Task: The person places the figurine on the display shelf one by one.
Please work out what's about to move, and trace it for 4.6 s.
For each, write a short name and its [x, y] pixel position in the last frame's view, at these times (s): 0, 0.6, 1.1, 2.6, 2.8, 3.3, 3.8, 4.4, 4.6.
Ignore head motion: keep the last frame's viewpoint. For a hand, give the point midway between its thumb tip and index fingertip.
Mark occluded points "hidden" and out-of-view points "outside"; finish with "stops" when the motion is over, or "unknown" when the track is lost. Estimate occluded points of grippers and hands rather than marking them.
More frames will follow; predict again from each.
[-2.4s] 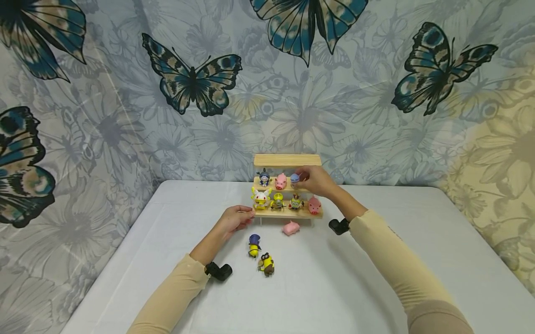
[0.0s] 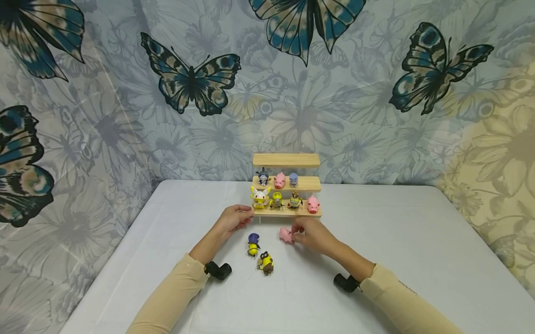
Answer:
pink pig figurine: [286, 236] [283, 239] [283, 241] [291, 223] [294, 217] [302, 199] [308, 184] [310, 180] [310, 180]
right hand: [300, 237] [288, 239] [288, 242] [294, 226] [297, 220] [306, 201] [313, 186] [314, 179] [313, 179]

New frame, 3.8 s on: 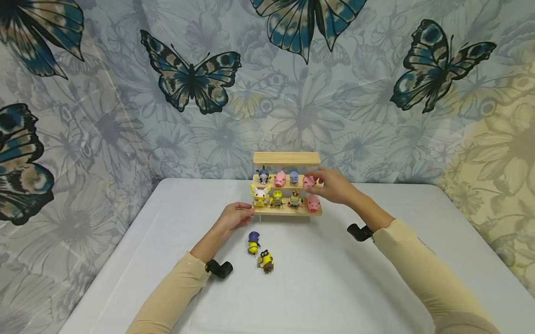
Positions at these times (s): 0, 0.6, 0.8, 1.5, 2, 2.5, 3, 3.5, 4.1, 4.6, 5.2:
right hand: [313, 184] [314, 178] [314, 178] [307, 191] [286, 218] [272, 230] [264, 242] [260, 249] [257, 252] [256, 254] [252, 250]

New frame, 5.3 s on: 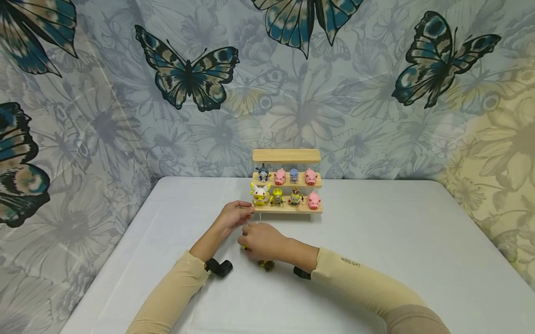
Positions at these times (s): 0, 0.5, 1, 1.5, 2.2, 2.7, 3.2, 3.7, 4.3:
purple and yellow minion figurine: [245, 243] [249, 241] [254, 230] [269, 204] [279, 173] [281, 161] [280, 153] stops
right hand: [252, 248] [252, 249] [257, 236] [275, 206] [286, 171] [288, 156] [286, 147] [285, 144] [284, 143]

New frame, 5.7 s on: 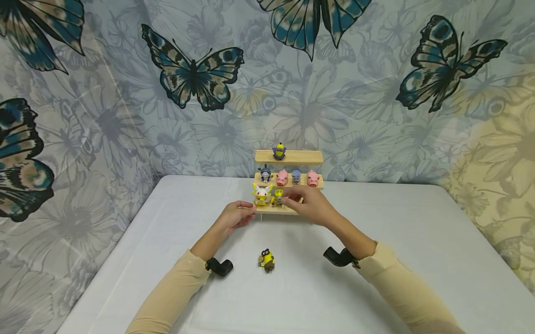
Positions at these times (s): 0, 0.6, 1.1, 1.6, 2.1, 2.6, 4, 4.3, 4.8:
yellow and brown minion figurine: [267, 260] [267, 260] [267, 260] [267, 260] [266, 261] [264, 261] [275, 219] [279, 203] [290, 178]
right hand: [289, 201] [280, 228] [275, 240] [269, 253] [269, 259] [268, 261] [277, 216] [283, 201] [295, 174]

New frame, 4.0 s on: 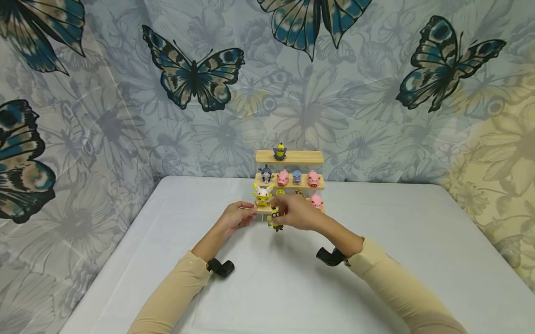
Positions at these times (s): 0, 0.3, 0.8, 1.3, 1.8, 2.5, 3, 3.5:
yellow and brown minion figurine: [276, 219] [280, 203] [291, 178] [303, 158] [307, 152] stops
right hand: [279, 216] [284, 201] [296, 174] [308, 155] [314, 149] stops

